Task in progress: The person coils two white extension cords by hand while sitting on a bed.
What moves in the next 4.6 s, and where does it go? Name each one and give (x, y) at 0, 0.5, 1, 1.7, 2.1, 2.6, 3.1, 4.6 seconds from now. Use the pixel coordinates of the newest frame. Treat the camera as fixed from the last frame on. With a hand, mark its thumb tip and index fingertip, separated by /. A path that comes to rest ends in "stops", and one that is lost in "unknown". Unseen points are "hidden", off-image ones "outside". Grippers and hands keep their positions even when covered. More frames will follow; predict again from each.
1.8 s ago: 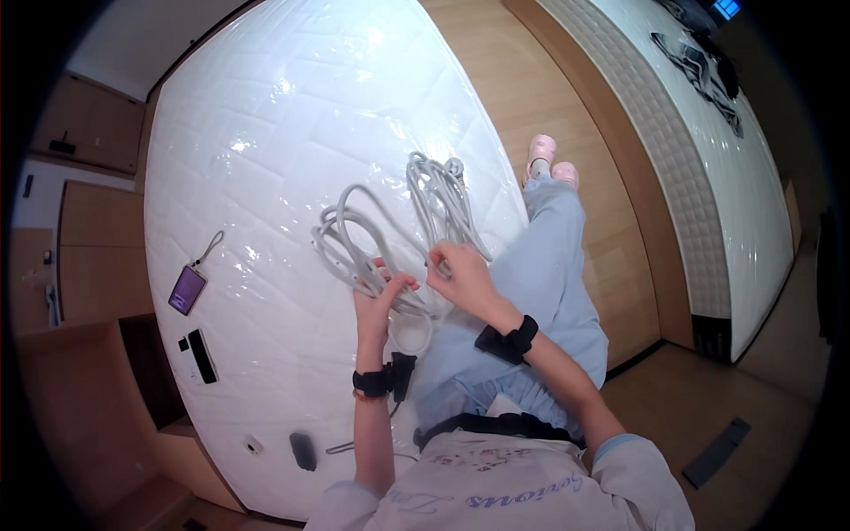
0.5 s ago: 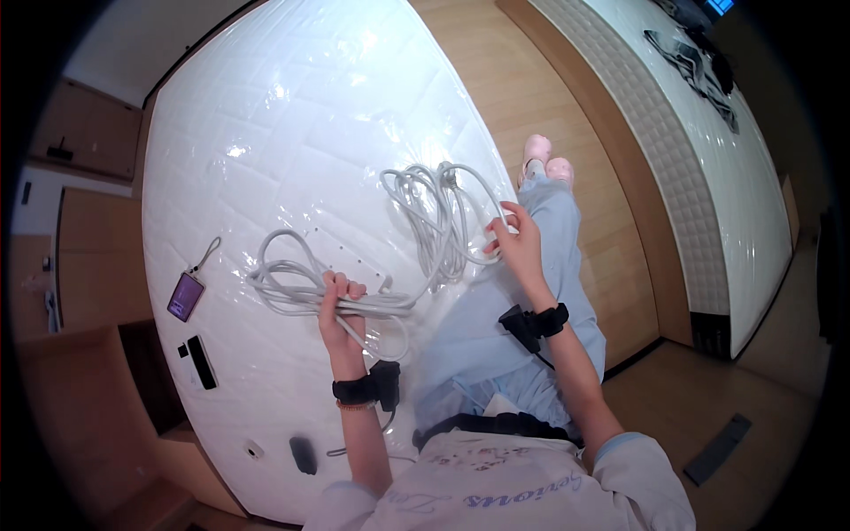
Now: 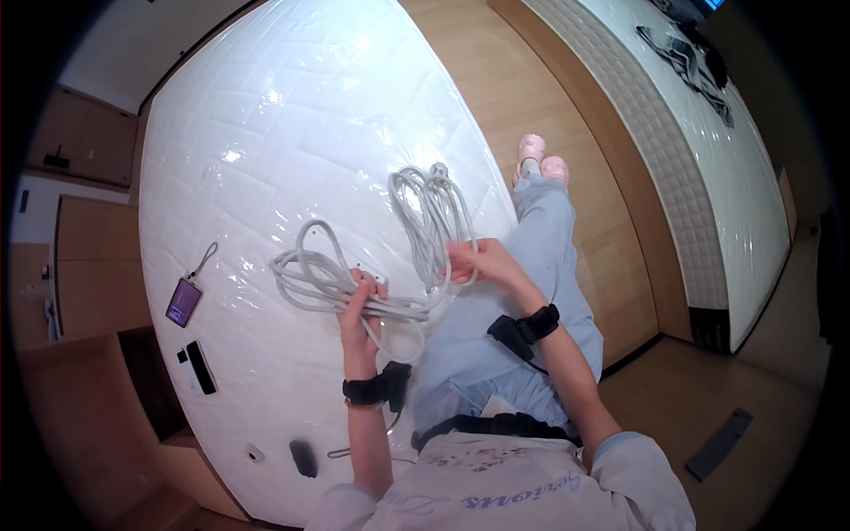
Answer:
left hand: (365, 283)/(360, 281) (366, 264)/(374, 262) (396, 274)/(392, 257) (387, 297)/(365, 272) (380, 277)/(366, 262) (379, 278)/(365, 263) (384, 289)/(368, 269) (369, 293)/(374, 280)
right hand: (450, 251)/(450, 257) (416, 282)/(416, 250) (407, 311)/(411, 283) (431, 264)/(415, 259) (429, 293)/(413, 266) (413, 335)/(400, 301) (439, 275)/(452, 259) (435, 262)/(441, 257)

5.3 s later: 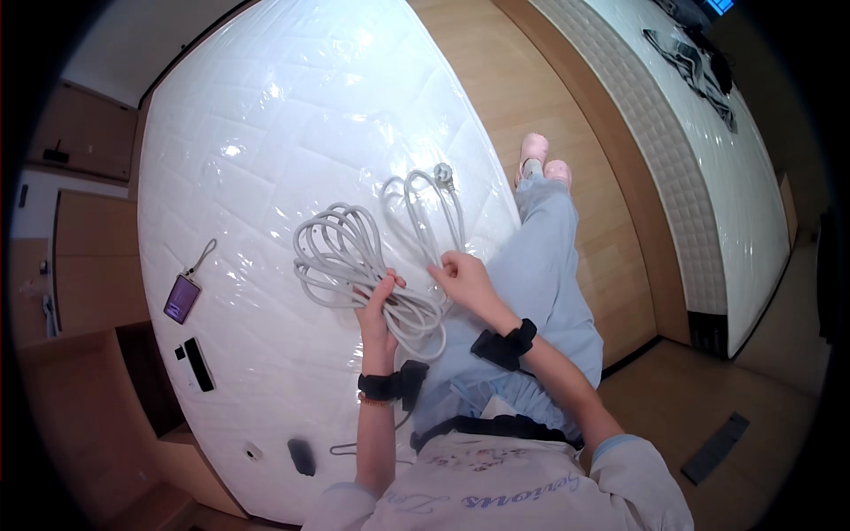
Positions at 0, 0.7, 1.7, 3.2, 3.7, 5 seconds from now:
white extension cord with power strip: (375, 267) (379, 267) (386, 268) (377, 263) (403, 247) (400, 270)
left hand: (387, 280)/(383, 269) (382, 280)/(377, 267) (413, 286)/(402, 272) (409, 281)/(391, 263) (436, 284)/(401, 246) (398, 290)/(380, 279)
right hand: (429, 275)/(441, 271) (425, 302)/(422, 284) (437, 280)/(452, 257) (412, 314)/(416, 261) (423, 300)/(428, 266) (442, 263)/(446, 253)

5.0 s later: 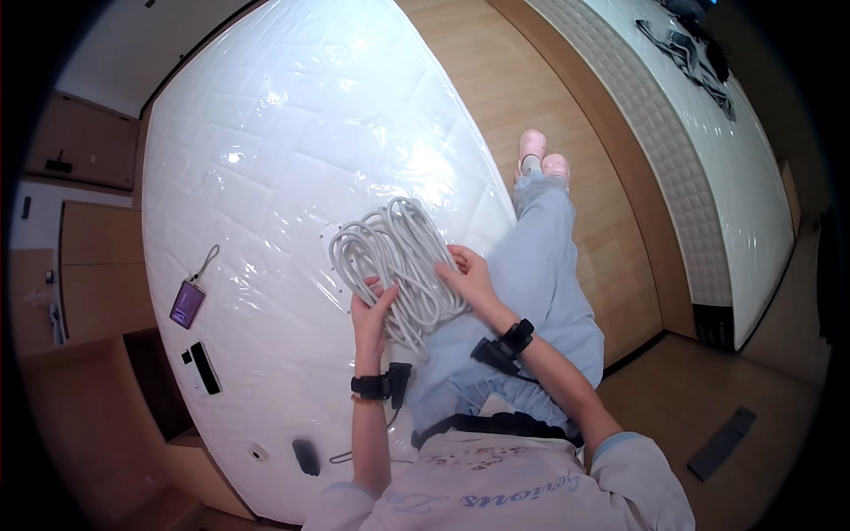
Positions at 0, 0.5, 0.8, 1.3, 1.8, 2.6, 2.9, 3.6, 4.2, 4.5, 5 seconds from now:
white extension cord with power strip: (396, 269) (396, 255) (402, 252) (359, 269) (362, 275) (362, 269) (364, 268) (360, 269) (366, 270) stops
left hand: (394, 289)/(376, 279) (426, 283)/(378, 251) (437, 281)/(390, 244) (374, 292)/(326, 262) (418, 283)/(413, 289) (382, 292)/(377, 297) (428, 288)/(415, 280) (412, 273)/(378, 253) (439, 273)/(425, 251) (446, 251)/(408, 232) (442, 248)/(395, 223)
right hand: (437, 262)/(440, 252) (426, 269)/(426, 259) (454, 254)/(458, 243) (415, 267)/(420, 259) (451, 248)/(452, 242) (449, 249)/(459, 235) (452, 240)/(455, 222) (448, 234)/(446, 206) (456, 245)/(453, 219) (452, 237)/(456, 214) (459, 237)/(464, 229)

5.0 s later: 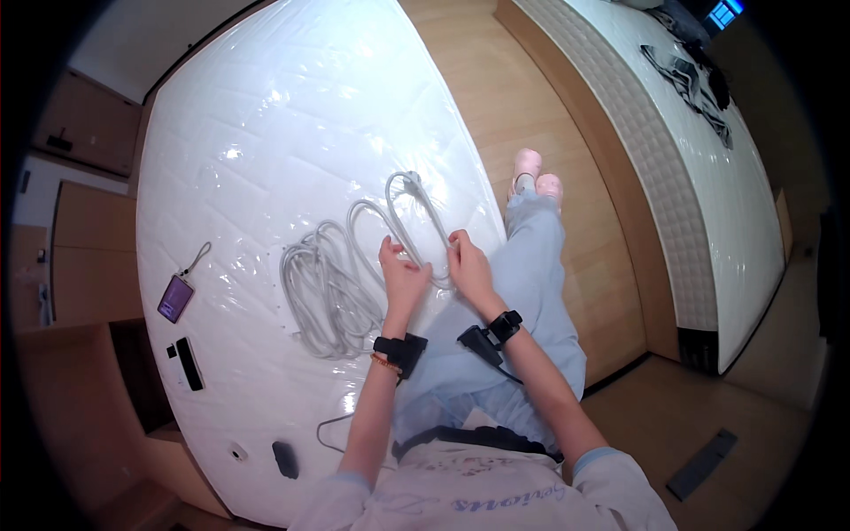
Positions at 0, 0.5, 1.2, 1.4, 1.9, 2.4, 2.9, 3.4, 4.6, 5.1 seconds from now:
left hand: (430, 261)/(386, 233) (418, 250)/(387, 228) (428, 274)/(427, 265) (402, 265)/(393, 263) (384, 275)/(378, 278) (425, 248)/(416, 239) (418, 262)/(408, 263) (425, 259)/(412, 249) (395, 291)/(384, 289) (418, 264)/(409, 260)
right hand: (448, 251)/(453, 243) (452, 237)/(455, 230) (445, 249)/(452, 245) (442, 253)/(451, 248) (425, 279)/(434, 272) (435, 253)/(432, 250) (452, 234)/(453, 223) (457, 232)/(461, 211) (436, 277)/(447, 233) (450, 252)/(449, 239)

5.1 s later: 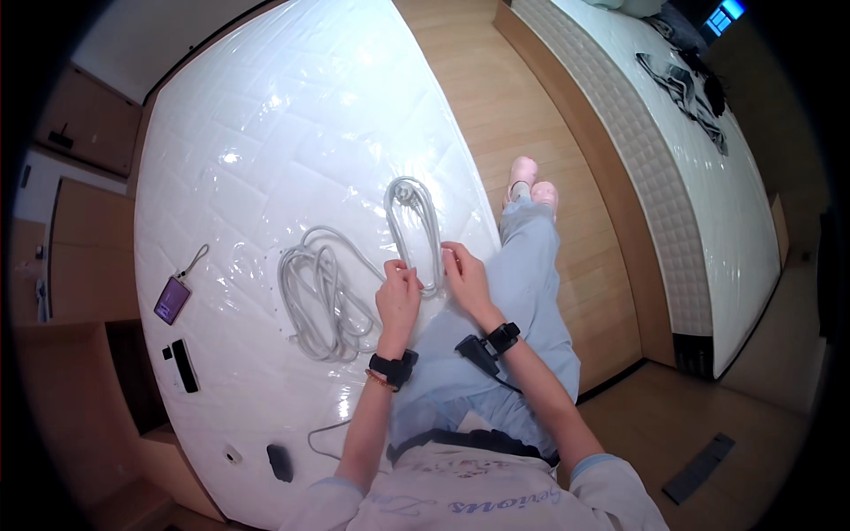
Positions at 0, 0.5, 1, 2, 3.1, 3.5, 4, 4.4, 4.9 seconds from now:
left hand: (415, 269)/(406, 266) (420, 272)/(411, 271) (383, 287)/(374, 292) (407, 279)/(400, 270) (382, 287)/(371, 278) (393, 310)/(383, 283) (339, 328)/(328, 322) (340, 317)/(329, 313) (379, 287)/(368, 287)
right hand: (447, 258)/(446, 245) (432, 265)/(437, 255) (444, 262)/(446, 237) (422, 288)/(422, 277) (421, 276)/(429, 257) (427, 274)/(431, 263) (435, 267)/(440, 258) (434, 266)/(440, 259) (425, 270)/(435, 250)

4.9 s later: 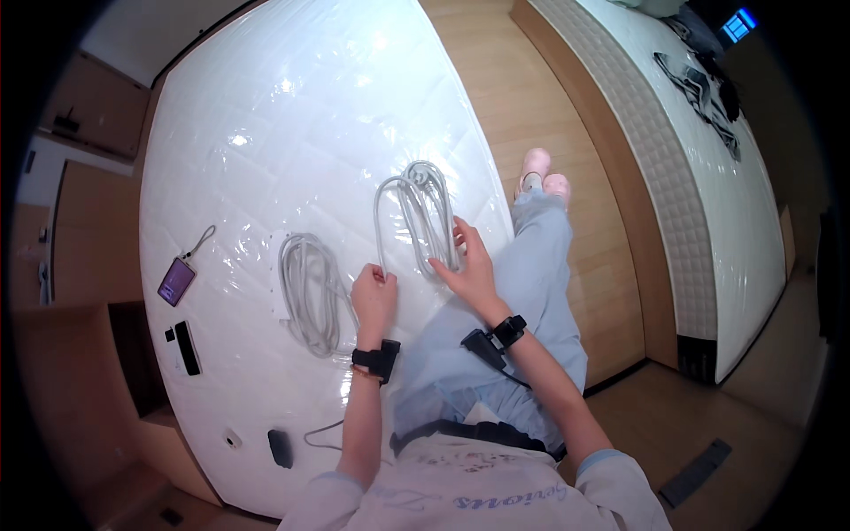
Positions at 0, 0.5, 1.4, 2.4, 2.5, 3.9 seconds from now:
left hand: (389, 273)/(378, 273) (423, 257)/(420, 258) (422, 254)/(414, 261) (431, 256)/(420, 277) (428, 256)/(422, 278) (358, 306)/(350, 295)
right hand: (437, 258)/(447, 238) (438, 258)/(439, 244) (446, 244)/(461, 230) (421, 272)/(450, 254) (422, 273)/(450, 256) (448, 262)/(455, 246)

